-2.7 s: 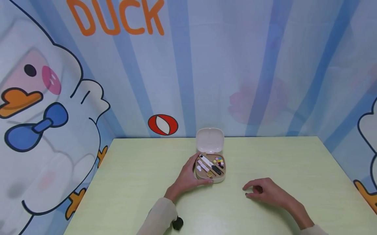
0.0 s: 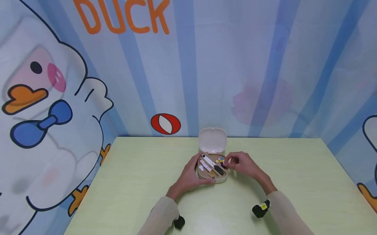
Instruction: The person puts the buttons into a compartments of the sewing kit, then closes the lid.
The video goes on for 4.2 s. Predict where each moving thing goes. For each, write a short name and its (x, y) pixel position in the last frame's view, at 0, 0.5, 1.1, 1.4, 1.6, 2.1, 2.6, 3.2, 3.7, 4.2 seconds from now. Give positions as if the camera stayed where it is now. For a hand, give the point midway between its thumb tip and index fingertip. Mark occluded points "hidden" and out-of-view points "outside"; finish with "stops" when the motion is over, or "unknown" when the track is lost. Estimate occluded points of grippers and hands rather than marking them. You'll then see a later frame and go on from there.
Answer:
white sewing kit lid: (213, 140) (213, 140) (213, 140) (213, 141) (213, 141) (212, 149) (213, 159) (213, 164) (213, 164) hidden
right hand: (222, 161) (222, 156) (222, 139) (220, 137) (221, 137) (220, 145) (219, 157) (217, 162) (217, 162) unknown

